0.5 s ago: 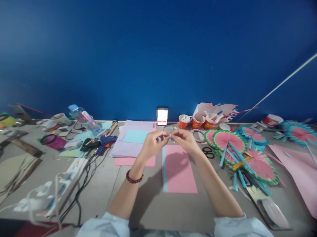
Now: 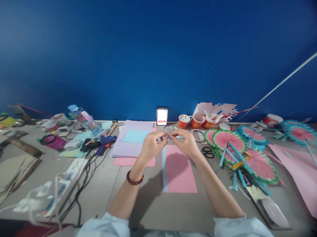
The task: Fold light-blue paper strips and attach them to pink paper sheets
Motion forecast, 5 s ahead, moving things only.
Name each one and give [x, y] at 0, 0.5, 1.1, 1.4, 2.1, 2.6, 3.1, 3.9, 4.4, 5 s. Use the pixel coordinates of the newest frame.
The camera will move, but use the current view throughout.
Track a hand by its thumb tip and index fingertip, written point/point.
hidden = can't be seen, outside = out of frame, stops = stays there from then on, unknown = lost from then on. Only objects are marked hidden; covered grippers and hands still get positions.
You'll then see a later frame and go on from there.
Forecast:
lavender paper strip: [168, 137] [168, 137] [169, 133] [179, 130] [190, 124] [191, 125] [191, 125] [191, 125] [190, 125] [198, 120]
white tape backing strip: hidden hidden [157, 130] [156, 129] [171, 136] [172, 138] [172, 138] [172, 136] [172, 135] [176, 121]
left hand: [167, 137]/[169, 139] [167, 137]/[169, 140] [151, 129]/[153, 133] [144, 131]/[146, 133] [165, 134]/[166, 135] [165, 135]/[166, 136] [164, 136]/[165, 138] [163, 135]/[164, 137] [164, 135]/[165, 136] [171, 122]/[171, 123]
right hand: [171, 136]/[170, 138] [171, 136]/[170, 138] [176, 134]/[175, 136] [185, 127]/[185, 129] [195, 124]/[195, 126] [194, 124]/[194, 126] [194, 124]/[193, 126] [194, 124]/[193, 126] [194, 124]/[194, 126] [207, 121]/[205, 124]

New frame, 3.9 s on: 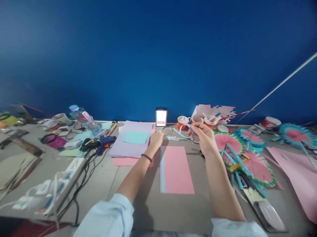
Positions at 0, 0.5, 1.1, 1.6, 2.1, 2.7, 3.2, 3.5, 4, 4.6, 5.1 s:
lavender paper strip: [188, 126] [187, 127] [195, 122] [197, 123] [196, 124] [180, 133] [168, 125] [164, 126] [173, 132] [176, 138] [179, 139]
white tape backing strip: [170, 138] [171, 136] [175, 122] [188, 119] [188, 119] hidden hidden hidden hidden hidden hidden
left hand: [162, 136]/[163, 138] [163, 136]/[164, 137] [170, 124]/[170, 124] [181, 118]/[182, 120] [182, 120]/[183, 122] [174, 130]/[180, 138] [174, 130]/[174, 133] [168, 127]/[169, 128] [171, 130]/[172, 129] [181, 141]/[181, 142] [180, 140]/[182, 139]
right hand: [191, 126]/[191, 128] [191, 126]/[191, 128] [204, 123]/[202, 126] [206, 123]/[205, 125] [204, 123]/[203, 125] [184, 133]/[184, 134] [179, 139]/[175, 141] [178, 138]/[174, 137] [176, 134]/[173, 131] [179, 132]/[179, 134] [182, 132]/[183, 134]

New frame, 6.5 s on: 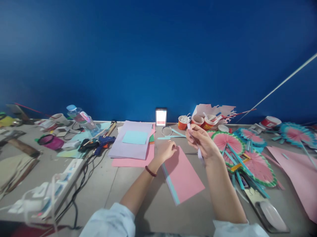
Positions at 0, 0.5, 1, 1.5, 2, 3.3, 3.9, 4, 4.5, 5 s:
pink paper sheet with blue edge strip: [182, 174] [186, 180] [183, 187] [183, 187] [183, 187] [183, 187] [183, 187] [184, 187] [188, 188] [188, 189]
lavender paper strip: [199, 148] [198, 160] [186, 179] [183, 174] [179, 164] [177, 163] [178, 167] [179, 167] [178, 165] [176, 166]
left hand: [175, 149]/[175, 148] [175, 176]/[174, 165] [169, 165]/[168, 167] [164, 159]/[161, 162] [165, 157]/[164, 159] [168, 163]/[170, 157] [168, 163]/[169, 152] [167, 162]/[167, 152] [172, 185]/[174, 174] [168, 181]/[171, 174]
right hand: [189, 130]/[191, 132] [185, 147]/[188, 153] [172, 170]/[174, 170] [175, 172]/[176, 174] [180, 163]/[182, 167] [177, 165]/[174, 158] [176, 164]/[177, 167] [176, 163]/[178, 166] [173, 162]/[179, 165] [169, 165]/[175, 165]

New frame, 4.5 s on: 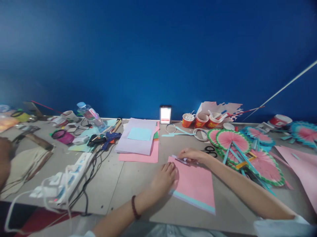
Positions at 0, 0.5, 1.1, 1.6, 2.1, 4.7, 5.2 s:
left hand: [176, 180]/[178, 170] [172, 176]/[175, 169] stops

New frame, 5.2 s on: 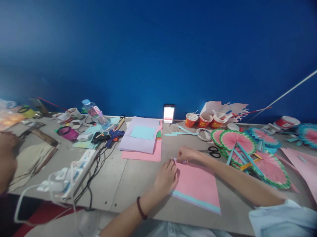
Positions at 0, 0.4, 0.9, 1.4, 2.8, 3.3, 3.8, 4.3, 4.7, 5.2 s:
pink paper sheet with blue edge strip: [195, 185] [194, 185] [194, 185] [194, 185] [194, 184] [194, 184] [194, 184] [194, 185] [194, 179] [189, 181]
left hand: [174, 173]/[178, 164] [174, 173]/[178, 163] [175, 172]/[179, 160] [175, 171]/[179, 162] [175, 173]/[178, 161] [175, 173]/[178, 160] [175, 173]/[180, 161] [179, 171]/[185, 165] [183, 168]/[182, 161] [180, 162]/[180, 165]
right hand: [179, 162]/[182, 164] [183, 162]/[186, 164] [182, 161]/[186, 163] [182, 162]/[185, 162] [188, 162]/[190, 164] [187, 163]/[190, 164] [189, 163]/[195, 165] [189, 167]/[196, 167] [189, 162]/[190, 164] [187, 160]/[185, 159]

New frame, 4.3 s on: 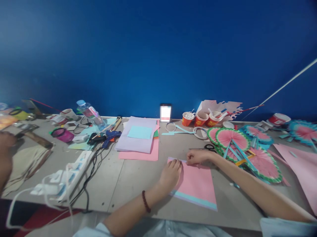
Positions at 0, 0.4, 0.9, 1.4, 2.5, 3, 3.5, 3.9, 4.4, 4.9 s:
pink paper sheet with blue edge strip: [191, 183] [191, 177] [185, 179] [183, 177] [179, 173] stops
lavender paper strip: [187, 163] [184, 159] [182, 159] [180, 159] [178, 157] stops
left hand: [177, 170]/[182, 163] [180, 166]/[179, 160] [177, 160]/[177, 163] [175, 160]/[176, 163] [175, 158]/[174, 160] [173, 157]/[172, 159] [174, 157]/[172, 160] [174, 157]/[174, 159] [178, 158]/[175, 160] [178, 164]/[171, 163]
right hand: [186, 165]/[193, 165] [186, 161]/[187, 162] [184, 158]/[182, 157] [184, 158]/[182, 158] [183, 157]/[183, 160] [183, 157]/[180, 158] [182, 157]/[182, 160] [183, 155]/[183, 157] [183, 155]/[182, 158] [182, 156]/[181, 159]

